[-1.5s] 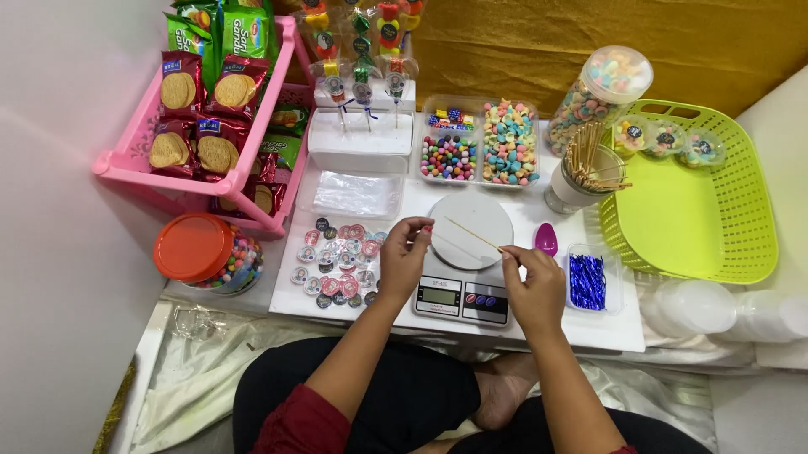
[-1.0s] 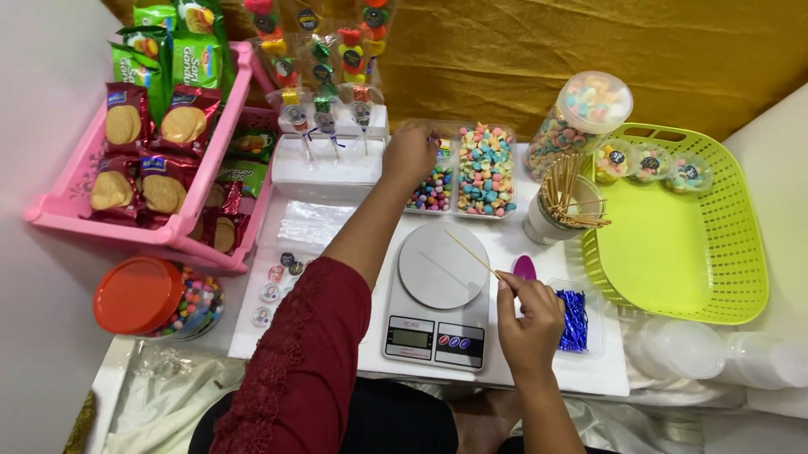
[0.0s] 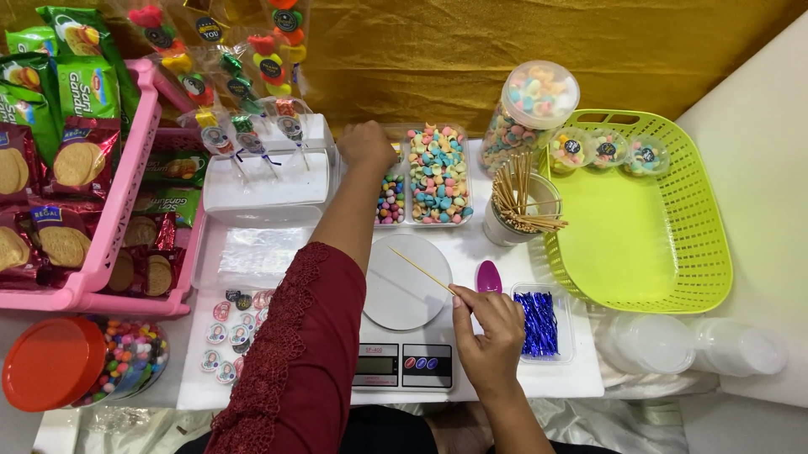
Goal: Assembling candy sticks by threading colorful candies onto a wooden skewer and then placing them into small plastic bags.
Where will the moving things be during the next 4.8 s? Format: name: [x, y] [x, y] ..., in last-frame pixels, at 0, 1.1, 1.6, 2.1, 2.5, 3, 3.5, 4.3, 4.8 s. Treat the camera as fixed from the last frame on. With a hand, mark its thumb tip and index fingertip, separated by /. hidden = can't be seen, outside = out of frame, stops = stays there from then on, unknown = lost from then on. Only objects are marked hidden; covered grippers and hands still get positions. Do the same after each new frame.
wooden skewer: [425, 272] [431, 283] [407, 321] [395, 345] [391, 346] [394, 340] [395, 342] stops
green foil candy: hidden [399, 234] [371, 323] [359, 317] [362, 315] [366, 312] [366, 308] [369, 310] [372, 312]
left hand: [387, 156]/[374, 143] [401, 241]/[406, 224] [368, 327]/[372, 311] [353, 319]/[354, 304] [359, 313]/[353, 309] [358, 311]/[360, 299] [357, 310]/[359, 305] [365, 312]/[350, 298] [368, 312]/[373, 312]
right hand: [456, 302]/[453, 288] [462, 320]/[458, 306] [446, 350]/[436, 343] [429, 380]/[421, 362] [423, 369]/[415, 357] [424, 364]/[417, 352] [424, 366]/[415, 354] [424, 369]/[417, 355] [415, 373]/[410, 356]

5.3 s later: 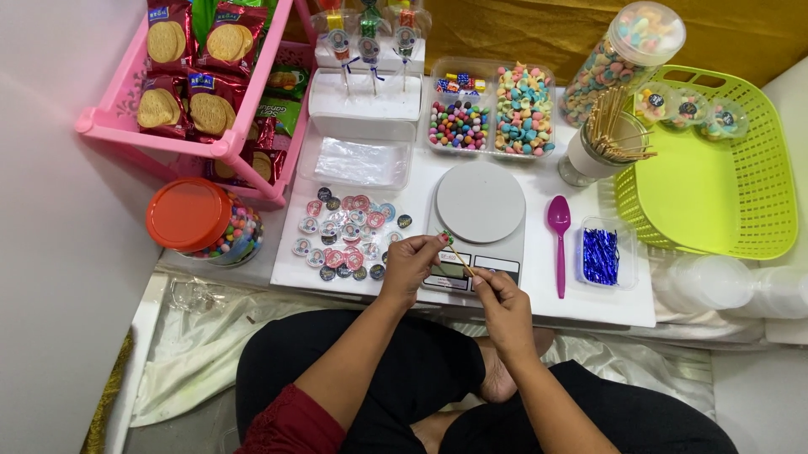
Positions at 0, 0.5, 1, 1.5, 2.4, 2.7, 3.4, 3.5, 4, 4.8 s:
wooden skewer: [462, 262] [466, 261] [467, 261] [469, 256] [473, 254] [486, 249] [500, 241] [501, 240] [500, 237] [489, 249]
green foil candy: [446, 238] [457, 245] [461, 249] [469, 255] [474, 254] [488, 250] [501, 243] [502, 242] [501, 239] [491, 250]
left hand: [445, 236]/[445, 247] [459, 245]/[457, 251] [463, 248]/[463, 255] [471, 258]/[469, 260] [478, 257]/[475, 258] [460, 222]/[464, 223] [462, 86]/[460, 87] [458, 86]/[453, 88] [450, 87]/[444, 85] [449, 218]/[456, 217]
right hand: [476, 281]/[471, 269] [476, 277]/[468, 265] [474, 277]/[468, 265] [478, 275]/[472, 267] [478, 268]/[472, 265] [493, 265]/[486, 263] [506, 255]/[498, 249] [506, 254]/[499, 247] [506, 252]/[501, 245] [497, 263]/[491, 261]

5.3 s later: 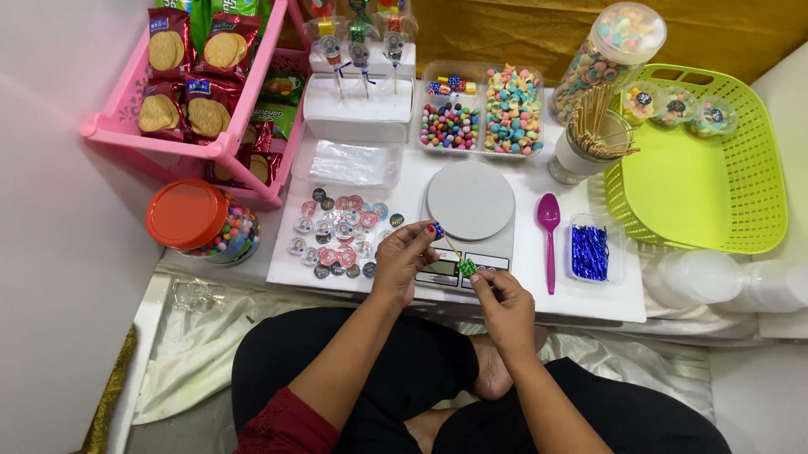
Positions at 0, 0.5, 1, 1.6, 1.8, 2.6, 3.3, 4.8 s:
blue foil candy: [436, 231] [443, 234] [445, 239] [440, 237] [438, 237] [441, 238] [451, 246] [461, 252]
left hand: [433, 228]/[433, 224] [442, 231]/[439, 230] [445, 237]/[440, 232] [443, 238]/[436, 220] [441, 236]/[433, 217] [445, 239]/[433, 219] [455, 250]/[437, 229] [466, 251]/[458, 245]

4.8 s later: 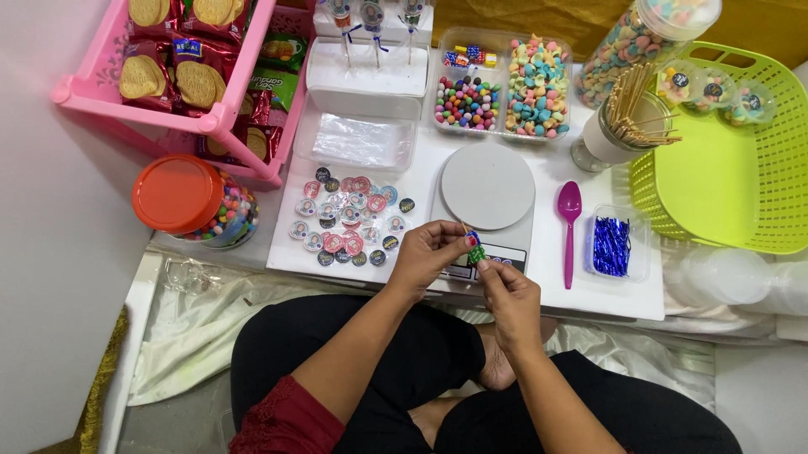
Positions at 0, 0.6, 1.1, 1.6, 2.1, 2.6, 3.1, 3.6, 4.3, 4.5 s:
wooden skewer: [476, 253] [477, 252] [479, 254] [502, 241] [508, 230] [513, 224] stops
green foil candy: [477, 255] [477, 254] [480, 255] [502, 243] [509, 234] [514, 227] stops
blue foil candy: [472, 240] [472, 239] [475, 241] [497, 230] [505, 219] [509, 214] stops
left hand: [479, 239]/[469, 231] [479, 242]/[470, 232] [481, 244]/[472, 234] [466, 125]/[465, 115] [457, 47]/[465, 41] [465, 66]/[466, 58] [447, 39]/[444, 37] [442, 65]/[436, 55] [456, 74]/[437, 59] [453, 58]/[435, 54]
right hand: [482, 264]/[478, 263] [483, 262]/[477, 261] [484, 260]/[478, 259] [508, 251]/[499, 250] [514, 242]/[501, 247] [520, 236]/[505, 244] [518, 236]/[504, 240] stops

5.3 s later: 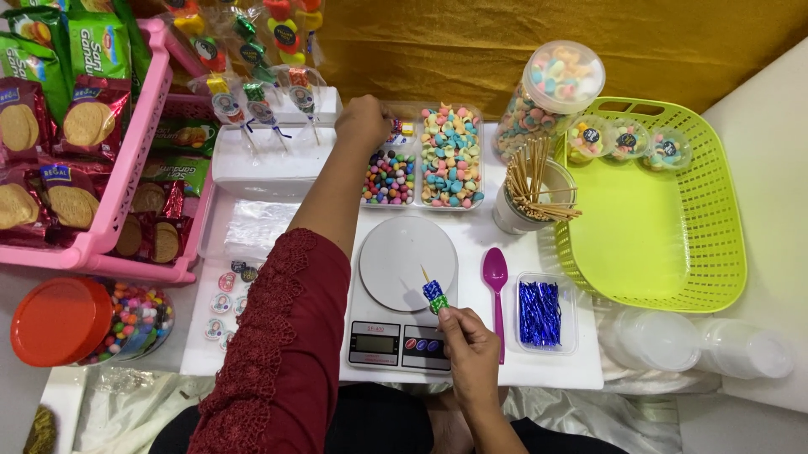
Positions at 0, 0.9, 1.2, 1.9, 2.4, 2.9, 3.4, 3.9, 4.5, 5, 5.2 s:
wooden skewer: [437, 300] [434, 301] [435, 302] [435, 301] [432, 327] [414, 365] [408, 383] [405, 385] [402, 384] [391, 367] [389, 362]
green foil candy: [438, 304] [436, 305] [436, 305] [436, 305] [433, 330] [416, 368] [410, 385] [407, 387] [404, 387] [393, 370] [391, 364]
blue foil candy: [432, 290] [428, 291] [430, 292] [430, 292] [425, 316] [408, 354] [400, 371] [397, 373] [393, 371] [382, 355] [381, 348]
red foil candy: hidden hidden hidden [416, 118] [398, 280] [379, 330] [373, 334] [372, 337] [381, 334] [371, 324] [373, 322]
left hand: [382, 125]/[391, 123] [389, 117]/[378, 113] [384, 126]/[376, 124] [416, 127]/[411, 114] [401, 287]/[404, 277] [376, 339]/[379, 330] [373, 343]/[378, 337] [367, 346]/[371, 340] [380, 340]/[381, 333] [373, 329]/[373, 318] [373, 328]/[373, 317]
right hand: [441, 315]/[432, 317] [440, 316]/[430, 321] [440, 316]/[429, 322] [440, 316]/[430, 318] [438, 344]/[429, 340] [423, 383]/[416, 380] [413, 404]/[412, 391] [410, 405]/[409, 392] [406, 398]/[402, 394] [396, 376]/[389, 383] [396, 371]/[388, 374]

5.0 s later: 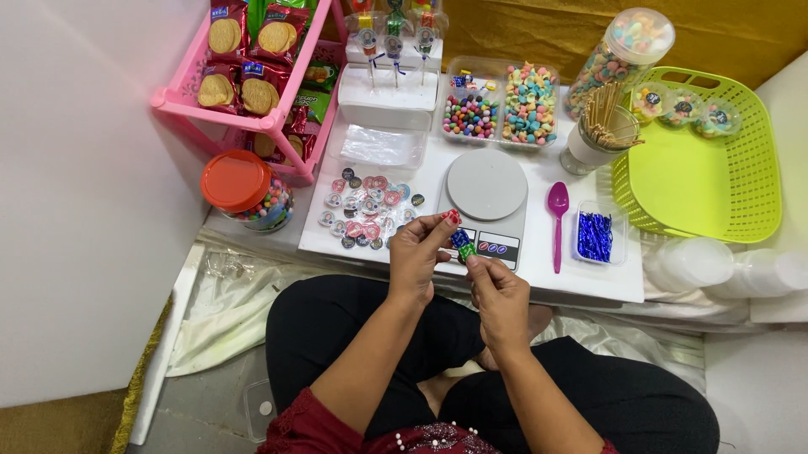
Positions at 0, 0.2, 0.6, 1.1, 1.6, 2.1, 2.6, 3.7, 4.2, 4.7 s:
wooden skewer: [466, 250] [466, 244] [466, 235] [466, 243] [470, 244] [459, 255] [459, 253] [494, 203] [489, 216] [485, 217]
green foil candy: [467, 252] [467, 246] [466, 236] [466, 244] [470, 245] [459, 256] [459, 254] [494, 202] [487, 215] [483, 216]
blue foil candy: [460, 240] [461, 233] [458, 224] [461, 231] [466, 231] [455, 242] [455, 239] [487, 192] [478, 207] [475, 206]
red foil candy: [452, 218] [454, 215] [451, 208] [454, 216] [459, 217] [450, 225] [450, 220] [479, 184] [468, 200] [466, 198]
left hand: [456, 218]/[451, 218] [457, 215]/[452, 216] [450, 211]/[453, 208] [458, 220]/[454, 217] [460, 224]/[458, 213] [442, 226]/[454, 207] [441, 222]/[453, 207] [428, 223]/[439, 214] [458, 210]/[468, 170] [468, 195]/[461, 185]
right hand: [471, 255]/[462, 263] [472, 250]/[463, 255] [472, 239]/[464, 246] [469, 250]/[463, 249] [475, 252]/[465, 252] [464, 261]/[454, 260] [460, 262]/[455, 254] [502, 216]/[501, 210] [497, 231]/[491, 223] [491, 228]/[491, 222]

